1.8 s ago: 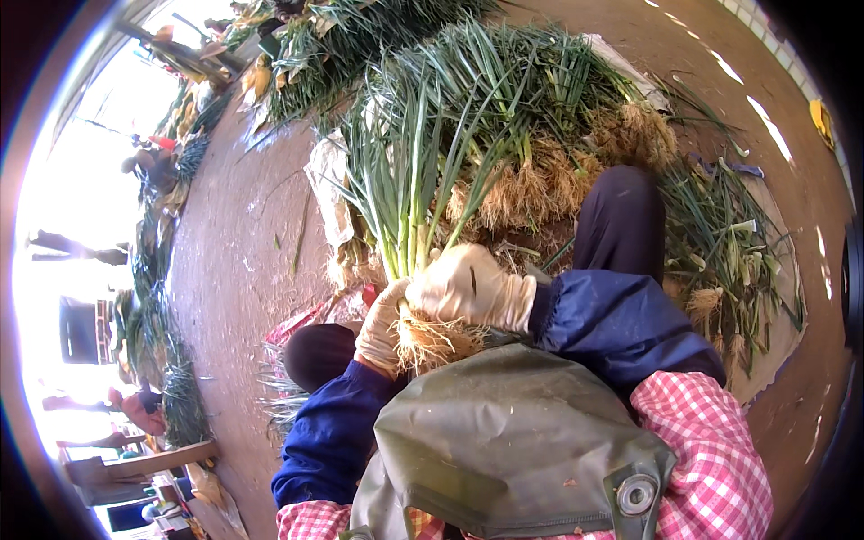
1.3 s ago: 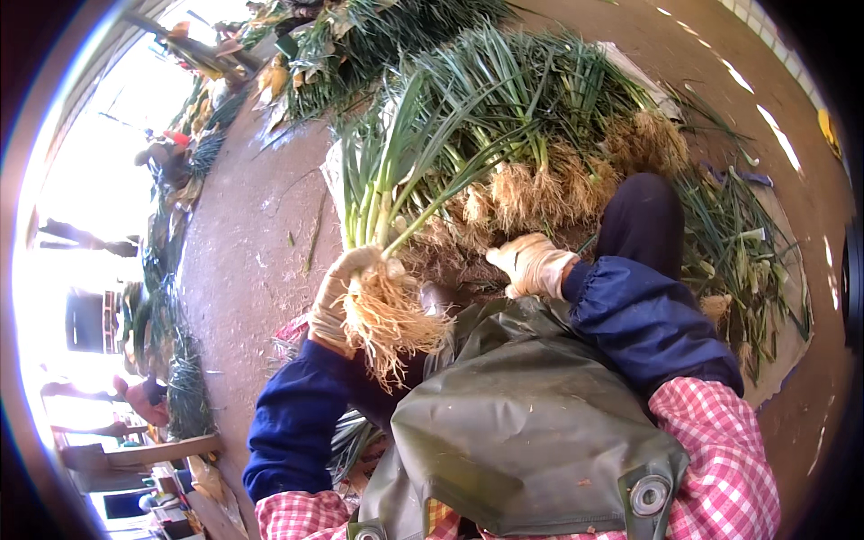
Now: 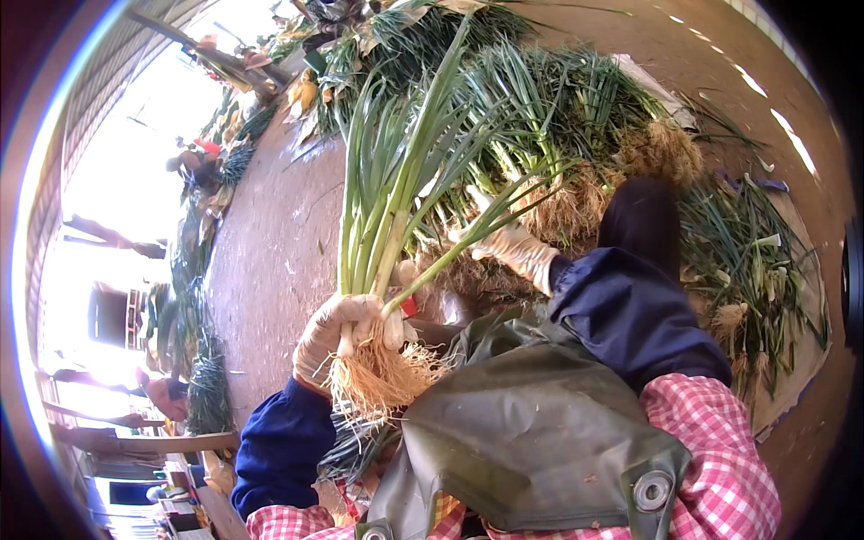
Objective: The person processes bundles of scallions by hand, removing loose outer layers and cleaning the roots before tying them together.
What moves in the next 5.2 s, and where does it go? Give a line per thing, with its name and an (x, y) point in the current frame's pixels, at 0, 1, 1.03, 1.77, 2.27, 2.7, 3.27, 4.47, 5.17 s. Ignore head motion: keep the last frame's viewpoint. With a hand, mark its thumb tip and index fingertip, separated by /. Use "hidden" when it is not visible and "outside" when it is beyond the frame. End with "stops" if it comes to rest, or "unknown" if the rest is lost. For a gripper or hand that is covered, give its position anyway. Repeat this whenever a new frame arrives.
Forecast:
large bunch of scallions: (374, 256) (293, 201) (283, 196) (213, 197) (235, 193) (242, 188) (280, 162) (423, 86) (401, 115)
left hand: (364, 299)/(374, 314) (222, 219)/(219, 219) (211, 214)/(209, 213) (143, 215)/(145, 209) (171, 185)/(170, 185) (175, 175)/(177, 177) (200, 125)/(197, 134) (247, 94)/(245, 85) (215, 51)/(214, 57)
right hand: (459, 232)/(463, 205) (483, 260)/(490, 273) (484, 265)/(492, 279) (545, 291)/(529, 277) (341, 163)/(364, 166) (368, 273)/(375, 267) (241, 183)/(242, 152) (377, 53)/(380, 56) (357, 113)/(363, 107)

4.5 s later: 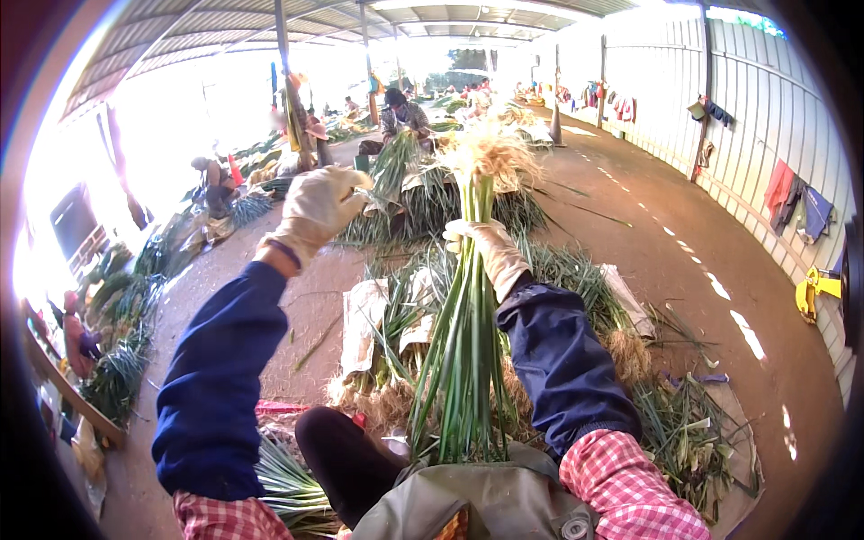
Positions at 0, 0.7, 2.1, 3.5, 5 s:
large bunch of scallions: (474, 263) (448, 277) (454, 286) (269, 448) hidden
left hand: (365, 194)/(365, 184) (355, 131)/(349, 134) (352, 251)/(350, 225) (297, 456)/(303, 459) (465, 361)/(470, 358)
right hand: (457, 224)/(455, 224) (419, 258)/(423, 255) (431, 256)/(429, 262) (513, 341)/(506, 348) (498, 371)/(498, 370)

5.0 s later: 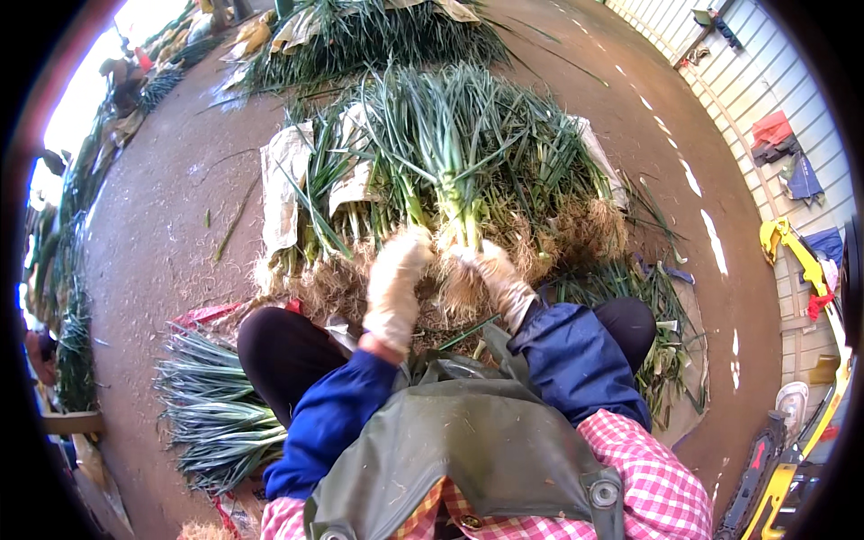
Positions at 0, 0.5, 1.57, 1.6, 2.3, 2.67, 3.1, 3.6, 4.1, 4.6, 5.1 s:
small bunch of scallions: (413, 205) (425, 232) (404, 226) (394, 229) (417, 225) (411, 233) (403, 243) (399, 233) (412, 229) (428, 237) (416, 234)
left hand: (415, 249)/(422, 242) (434, 266)/(445, 273) (387, 267)/(413, 274) (383, 269)/(410, 277) (424, 271)/(434, 283) (414, 272)/(436, 284) (421, 276)/(431, 279) (409, 268)/(427, 271) (434, 271)/(447, 267) (439, 277)/(449, 277) (414, 272)/(426, 275)
right hand: (457, 251)/(456, 245) (477, 266)/(479, 266) (458, 293)/(458, 294) (469, 290)/(466, 293) (435, 255)/(415, 268) (422, 255)/(427, 259) (435, 276)/(426, 285) (577, 296)/(562, 291) (511, 267)/(526, 261) (455, 234)/(453, 250) (416, 286)/(416, 284)

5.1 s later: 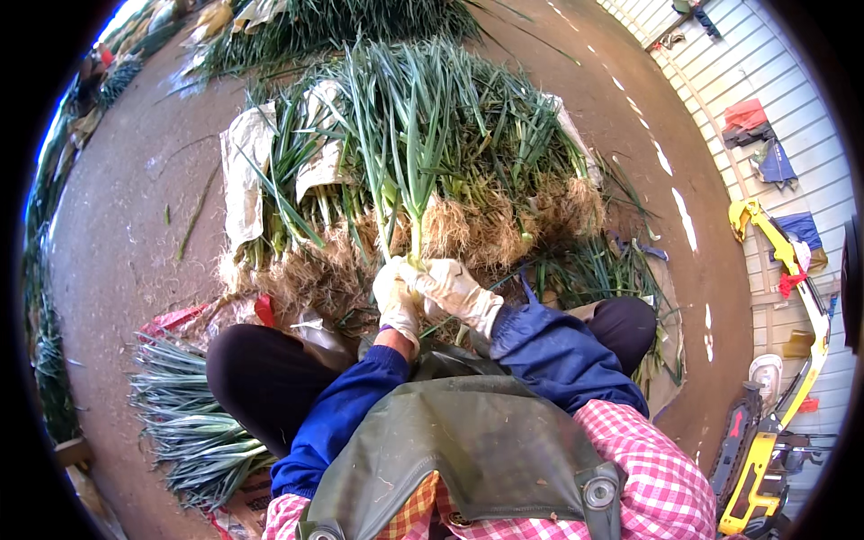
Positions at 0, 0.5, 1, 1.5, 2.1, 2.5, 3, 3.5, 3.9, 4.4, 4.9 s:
small bunch of scallions: (401, 216) (404, 214) (393, 218) (382, 240) (376, 237) (378, 241) (373, 235) (364, 239) (374, 238) (378, 238) (377, 245)
left hand: (398, 257)/(410, 259) (405, 253)/(418, 254) (388, 249)/(412, 247) (396, 246)/(419, 247) (381, 241)/(403, 241) (381, 242)/(404, 239) (382, 239)/(406, 240) (382, 243)/(395, 248) (387, 241)/(400, 242) (390, 246)/(412, 249) (402, 254)/(418, 266)
right hand: (405, 274)/(403, 270) (422, 228)/(398, 238) (400, 254)/(410, 252) (407, 274)/(412, 261) (468, 253)/(473, 266) (407, 287)/(408, 282) (443, 232)/(439, 258) (460, 212)/(456, 229) (599, 268)/(608, 252) (439, 280)/(420, 273) (427, 244)/(422, 248)

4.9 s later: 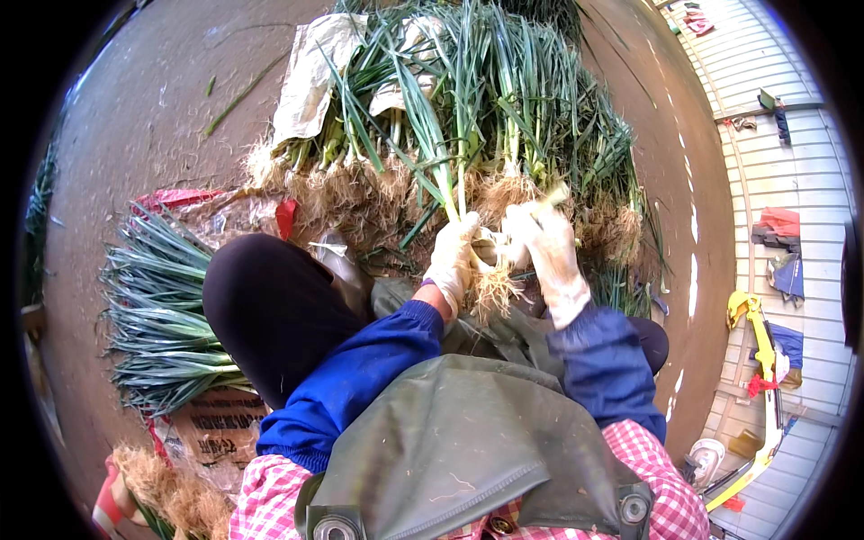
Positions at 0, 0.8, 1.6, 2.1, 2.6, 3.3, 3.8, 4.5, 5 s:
small bunch of scallions: (450, 192) (474, 191) (414, 176) (426, 172) (412, 144) (400, 140) (389, 145) (418, 159) (438, 173)
clump of scallions with brown roots: hidden (514, 145) (512, 139) (543, 110) (571, 157) (561, 168) stops
clump of scallions with pale roots: hidden hidden hidden hidden (526, 136) (481, 148) (596, 86) (587, 154) (587, 154)
left hand: (472, 211)/(483, 229) (485, 245)/(490, 257) (452, 196)/(468, 202) (450, 194)/(463, 200) (435, 162)/(444, 157) (426, 167)/(437, 162) (422, 167)/(428, 159) (446, 177)/(456, 173) (465, 200)/(478, 206)
right hand: (519, 213)/(508, 214) outside (526, 192)/(552, 185) (554, 150)/(553, 146) (589, 207)/(562, 193) (480, 188)/(490, 191) (626, 148)/(617, 130) (548, 186)/(542, 183) (473, 211)/(486, 208)

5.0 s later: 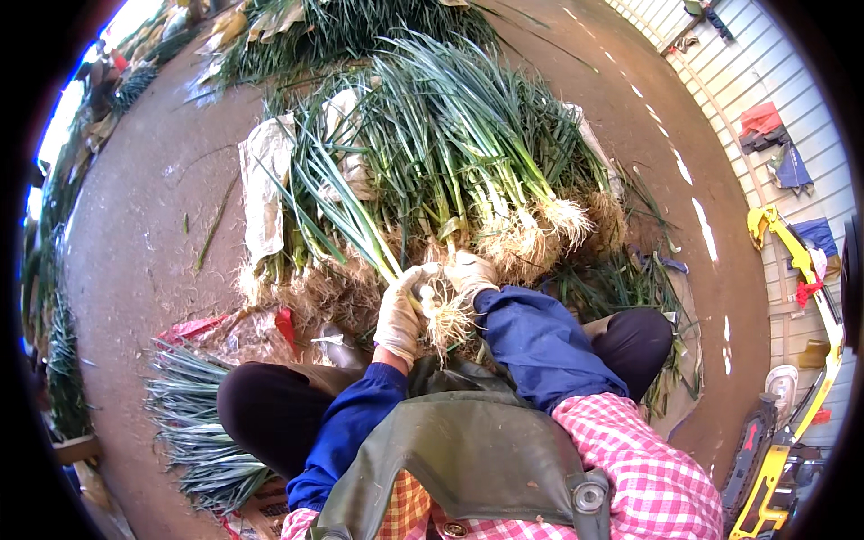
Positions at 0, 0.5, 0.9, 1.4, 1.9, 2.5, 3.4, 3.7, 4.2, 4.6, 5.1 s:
small bunch of scallions: (382, 254) (411, 260) (405, 275) (395, 281) (398, 284) (393, 288) (400, 287) (412, 285) (398, 280) (392, 280) (407, 272)
left hand: (414, 268)/(429, 268) (428, 277)/(441, 285) (431, 304)/(443, 307) (421, 306)/(433, 305) (426, 317)/(426, 312) (422, 311)/(418, 310) (428, 312)/(436, 310) (440, 309)/(445, 307) (423, 303)/(430, 302) (419, 295)/(426, 295) (429, 302)/(452, 291)
right hand: (440, 267)/(453, 258) (444, 300)/(436, 296) (436, 262)/(437, 279) (451, 250)/(449, 266) (407, 243)/(416, 255) (466, 219)/(454, 226) (426, 225)/(426, 237) (427, 228)/(433, 240) (440, 241)/(429, 246) (522, 235)/(499, 225) (428, 221)/(401, 235)

